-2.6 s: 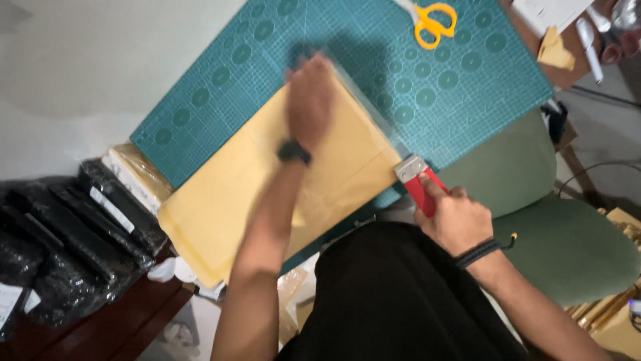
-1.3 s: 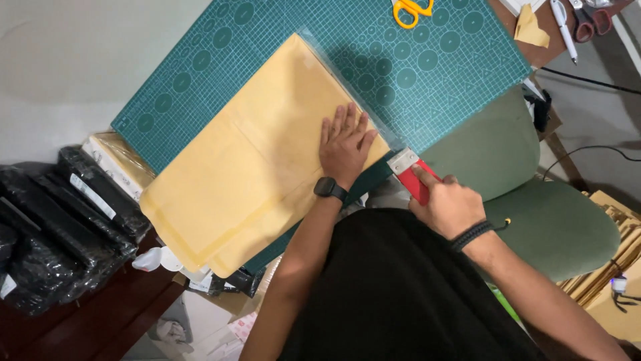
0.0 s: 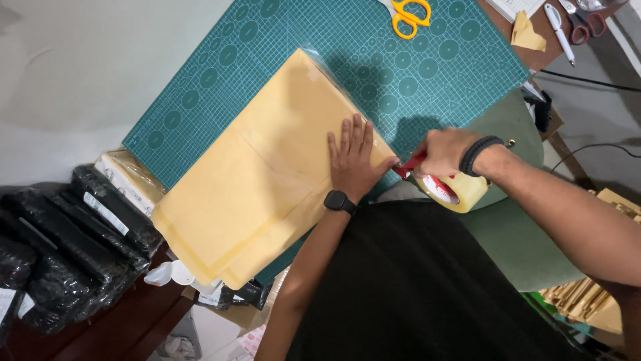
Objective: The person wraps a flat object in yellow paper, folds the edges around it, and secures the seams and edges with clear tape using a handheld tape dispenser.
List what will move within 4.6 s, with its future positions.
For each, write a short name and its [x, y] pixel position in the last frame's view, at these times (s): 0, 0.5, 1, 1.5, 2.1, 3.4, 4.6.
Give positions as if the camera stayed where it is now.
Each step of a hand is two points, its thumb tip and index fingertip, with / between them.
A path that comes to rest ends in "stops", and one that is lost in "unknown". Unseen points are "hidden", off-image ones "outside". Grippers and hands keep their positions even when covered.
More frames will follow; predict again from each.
yellow paper-wrapped package: [273, 170] [274, 172] [274, 174] [271, 170] [271, 174] [273, 163] [277, 150]
red handheld tape dispenser with clear tape: [444, 185] [446, 183] [443, 176] [440, 175] [488, 198] [446, 82] [446, 82]
left hand: [401, 157]/[370, 121] [396, 153]/[371, 122] [395, 154]/[371, 123] [392, 152]/[371, 123] [400, 160]/[368, 123] [299, 58]/[293, 53] [344, 99]/[330, 74]
right hand: [412, 178]/[414, 167] [418, 175]/[421, 169] [413, 168]/[426, 162] [407, 172]/[426, 162] [457, 179]/[472, 167] [319, 61]/[322, 61] [345, 92]/[348, 96]

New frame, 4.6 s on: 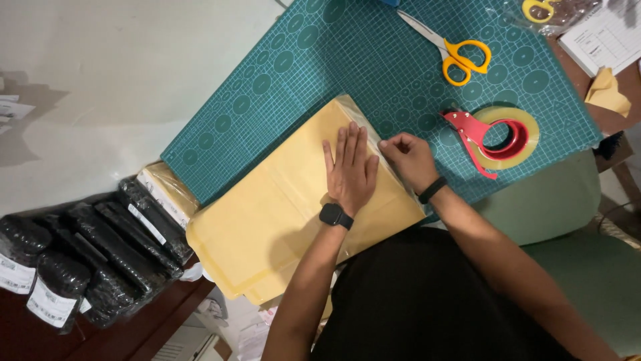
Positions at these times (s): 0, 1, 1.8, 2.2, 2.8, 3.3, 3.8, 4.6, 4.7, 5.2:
yellow paper-wrapped package: [303, 201] [304, 199] [304, 195] [302, 192] [301, 197] [300, 195] [304, 202] [315, 209] [313, 214] [308, 219]
left hand: [377, 155]/[364, 128] [375, 152]/[377, 139] [359, 122]/[355, 120] [357, 117]/[351, 118] [357, 116]/[351, 117] [357, 116]/[350, 117] [363, 121]/[350, 117] [403, 170]/[374, 107] [401, 169]/[374, 108] [395, 166]/[374, 118]
right hand: [378, 143]/[382, 145] [377, 146]/[381, 151] [374, 150]/[384, 155] [372, 122]/[377, 113] [343, 100]/[343, 95] [350, 102]/[344, 104] [380, 117]/[376, 115] [423, 209]/[417, 200] [424, 213]/[417, 202] [425, 218]/[420, 208]

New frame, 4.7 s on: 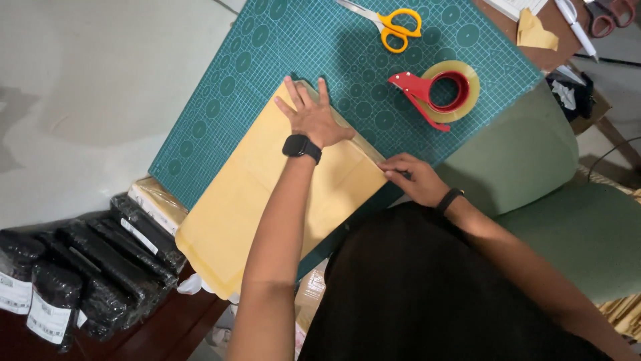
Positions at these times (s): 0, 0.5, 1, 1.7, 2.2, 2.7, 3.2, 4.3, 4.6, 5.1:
yellow paper-wrapped package: [281, 189] [278, 195] [278, 195] [281, 189] [276, 191] [268, 188] [265, 196] [277, 194] [279, 186] [264, 188]
left hand: [358, 134]/[322, 81] [351, 132]/[323, 90] [358, 134]/[324, 92] [316, 104]/[311, 102] [328, 111]/[318, 104] [324, 108]/[316, 109] [320, 103]/[314, 104] [219, 201]/[230, 211] [270, 244]/[276, 249] [227, 217]/[224, 206]
right hand: [387, 173]/[379, 164] [390, 179]/[384, 170] [389, 181]/[389, 173] [363, 201]/[396, 178] [390, 177]/[396, 173] [378, 166]/[383, 163] [332, 120]/[339, 125] [338, 148]/[350, 151] [248, 110]/[252, 99] [287, 140]/[288, 121]

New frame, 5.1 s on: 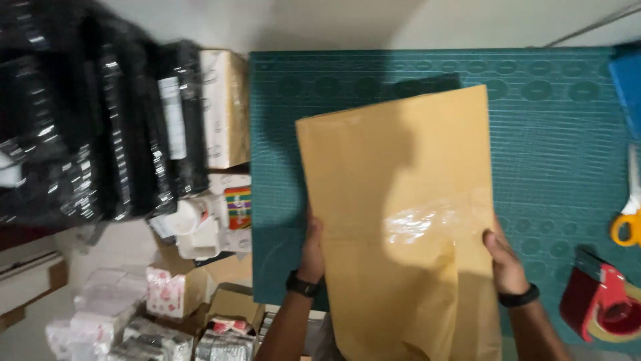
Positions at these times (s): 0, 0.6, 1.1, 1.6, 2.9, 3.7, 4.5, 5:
yellow paper-wrapped package: [401, 231] [400, 190] [403, 201] [408, 217] [406, 181] [406, 177] [418, 201] [420, 204]
left hand: [326, 214]/[321, 191] [322, 152]/[320, 131] [407, 295]/[430, 276] [428, 293]/[457, 277] [400, 286]/[448, 282] [413, 280]/[452, 289] [418, 288]/[446, 294] [424, 294]/[453, 300]
right hand: [488, 225]/[485, 194] [484, 172]/[475, 158] [466, 329]/[474, 301] [432, 346]/[431, 322] [472, 299]/[464, 286] [419, 271]/[437, 272] [459, 307]/[493, 318] [426, 285]/[464, 285]

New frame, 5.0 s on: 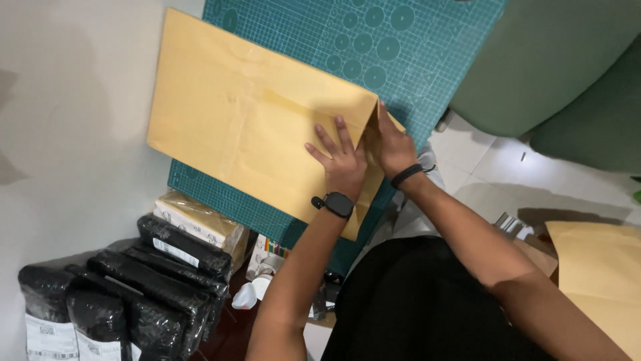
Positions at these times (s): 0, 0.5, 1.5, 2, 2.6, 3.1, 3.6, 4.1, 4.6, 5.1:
left hand: [353, 143]/[361, 121] [358, 143]/[364, 127] [361, 145]/[369, 126] [365, 145]/[365, 125] [360, 146]/[364, 128] [361, 143]/[359, 129] [359, 150]/[363, 131] [367, 153]/[374, 138] [371, 155]/[372, 139] [355, 175]/[367, 154]
right hand: [375, 133]/[379, 101] [365, 144]/[365, 114] [366, 170]/[362, 141] [373, 157]/[366, 146] [373, 147]/[368, 135] [370, 139]/[370, 123] [373, 163]/[378, 136] [379, 183]/[385, 157] [386, 180]/[388, 157] [338, 234]/[342, 223]

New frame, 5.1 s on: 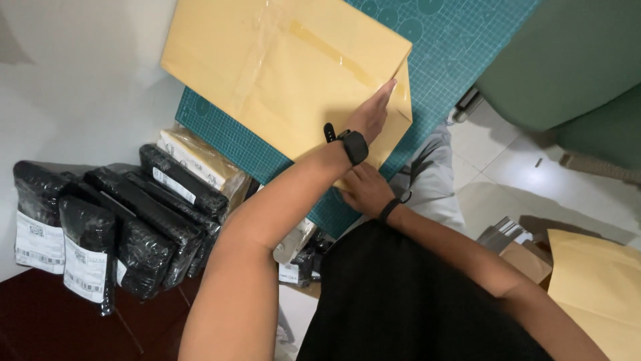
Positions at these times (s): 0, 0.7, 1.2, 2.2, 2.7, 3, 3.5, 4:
yellow paper-wrapped package: [288, 65] [290, 70] [287, 64] [312, 89] [325, 83] [331, 73] [308, 62] [293, 65]
left hand: [367, 128]/[384, 109] [367, 129]/[386, 111] [351, 142]/[375, 121] [343, 174]/[329, 185] [343, 178]/[336, 181] [358, 184]/[356, 192] [351, 183]/[350, 188] [355, 187]/[361, 190]
right hand: [338, 188]/[345, 177] [347, 183]/[343, 177] [332, 189]/[341, 170] [346, 193]/[338, 175] [362, 176]/[353, 167] [359, 172]/[356, 163] [363, 162]/[347, 160] [361, 159]/[350, 157]

